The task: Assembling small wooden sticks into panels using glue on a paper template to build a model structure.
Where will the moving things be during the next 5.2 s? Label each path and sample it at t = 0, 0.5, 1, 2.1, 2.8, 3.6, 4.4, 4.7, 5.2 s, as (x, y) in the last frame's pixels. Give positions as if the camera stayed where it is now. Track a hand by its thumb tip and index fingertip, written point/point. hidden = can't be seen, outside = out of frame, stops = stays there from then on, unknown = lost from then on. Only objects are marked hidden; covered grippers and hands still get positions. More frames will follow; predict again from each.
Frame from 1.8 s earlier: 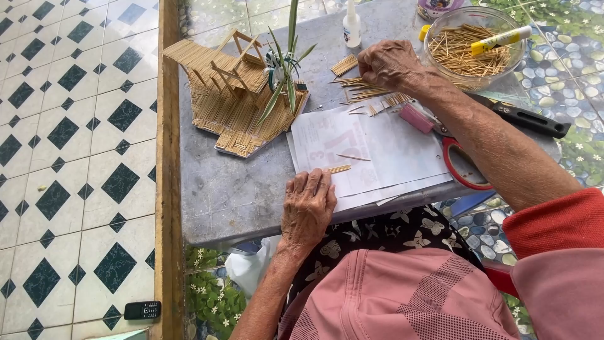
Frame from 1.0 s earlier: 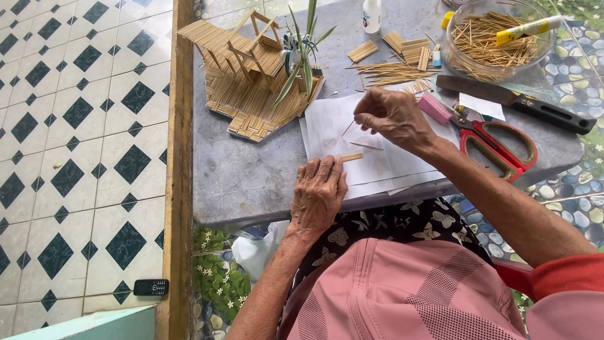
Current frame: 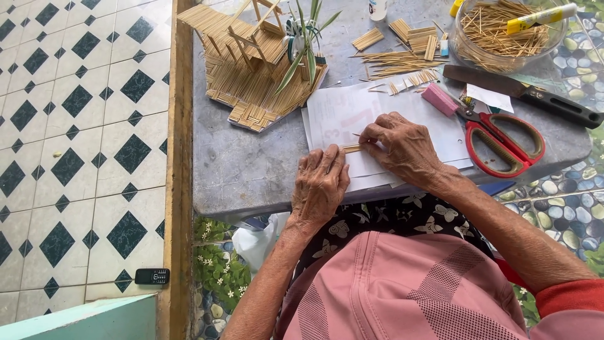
thin wooden stick: hidden hidden hidden hidden hidden hidden hidden (388, 63) (357, 121)
right hand: (365, 143)/(366, 142) (361, 146)/(359, 147) (361, 145)/(358, 145) (372, 145)/(364, 151) (371, 144)/(366, 149) (416, 29)/(411, 34) (402, 62)/(401, 61) (401, 55)/(400, 59) (371, 120)/(372, 118)

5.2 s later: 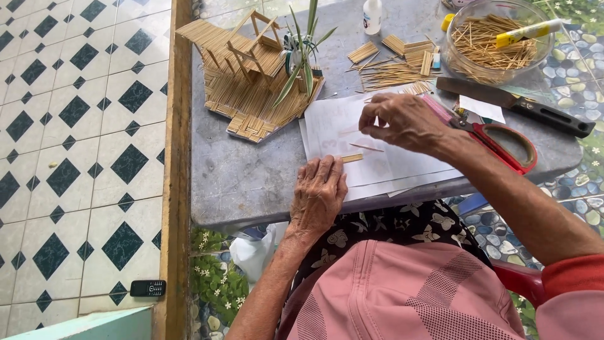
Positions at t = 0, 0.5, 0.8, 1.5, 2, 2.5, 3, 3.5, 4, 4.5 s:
thin wooden stick: (353, 131) (341, 156) (342, 156) (345, 158) (350, 155) stops
right hand: (366, 131)/(368, 129) (357, 151)/(355, 152) (356, 150)/(355, 151) (355, 152)/(356, 154) (367, 149)/(360, 151) (370, 154)/(364, 158) (379, 127)/(379, 127) (398, 77)/(395, 77) (375, 154)/(355, 140) (379, 144)/(366, 140)

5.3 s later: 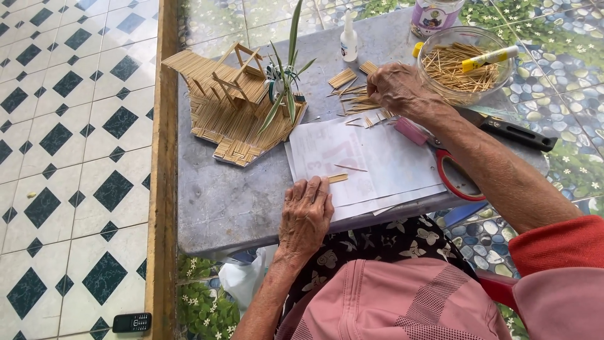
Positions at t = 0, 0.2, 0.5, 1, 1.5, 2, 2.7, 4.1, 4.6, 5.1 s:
thin wooden stick: hidden hidden hidden hidden hidden (358, 100) (338, 157) (330, 176) stops
right hand: (377, 94)/(375, 99) (373, 94)/(378, 98) (378, 88)/(383, 93) (377, 92)/(384, 93) (365, 97)/(372, 98) (368, 99)/(377, 98) (353, 156)/(356, 153) (341, 168)/(344, 171) (353, 169)/(334, 163) (378, 183)/(353, 150)

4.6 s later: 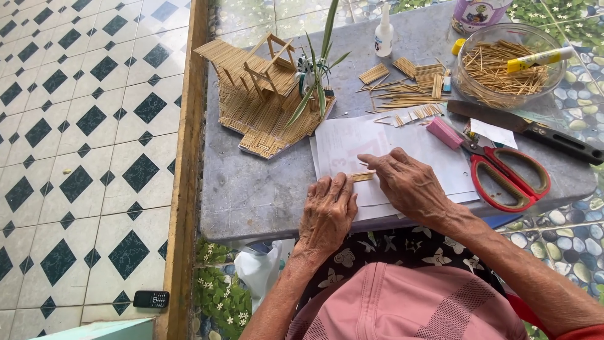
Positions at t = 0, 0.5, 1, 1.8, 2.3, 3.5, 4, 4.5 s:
left hand: (355, 193)/(351, 178) (355, 193)/(351, 179) (356, 192)/(352, 178) (355, 193)/(351, 179) (354, 192)/(350, 178) (374, 198)/(353, 176) (374, 199)/(355, 177) (369, 199)/(353, 178)
right hand: (381, 170)/(362, 162) (406, 186)/(383, 150) (402, 188)/(381, 152) (400, 189)/(376, 157) (397, 191)/(370, 161) (393, 193)/(368, 164) (395, 155)/(389, 147) (382, 79)/(385, 79)

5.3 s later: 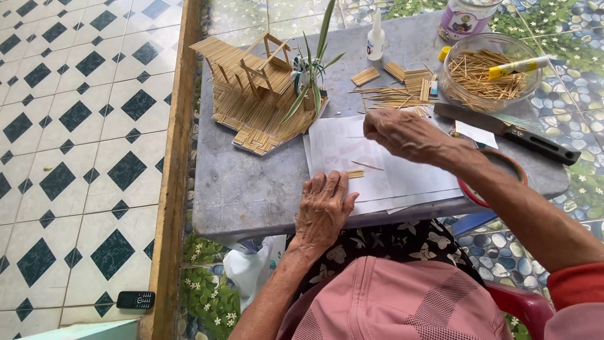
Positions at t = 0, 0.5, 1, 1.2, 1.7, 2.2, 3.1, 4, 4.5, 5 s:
thin wooden stick: (359, 137) (349, 169) (351, 171) (351, 172) (357, 171) stops
right hand: (370, 135)/(377, 136) (359, 165)/(365, 165) (357, 165)/(360, 168) (356, 166)/(358, 169) (367, 157)/(365, 156) (378, 171)/(364, 158) (381, 174)/(365, 156) (385, 179)/(362, 158) (384, 178)/(360, 159) (385, 163)/(370, 152)

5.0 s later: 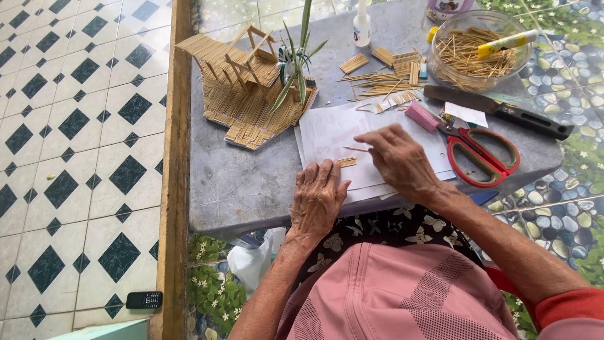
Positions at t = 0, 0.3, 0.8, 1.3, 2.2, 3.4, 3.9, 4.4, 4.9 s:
thin wooden stick: hidden hidden hidden hidden (374, 57) (342, 155) (339, 158) (339, 160) (346, 156)
right hand: (375, 149)/(359, 139) (394, 71)/(391, 78) (361, 76)/(363, 72) (372, 75)/(373, 72) (380, 77)/(383, 74) (354, 151)/(354, 148) (344, 153)/(345, 153) (347, 153)/(345, 155) (367, 152)/(351, 142)

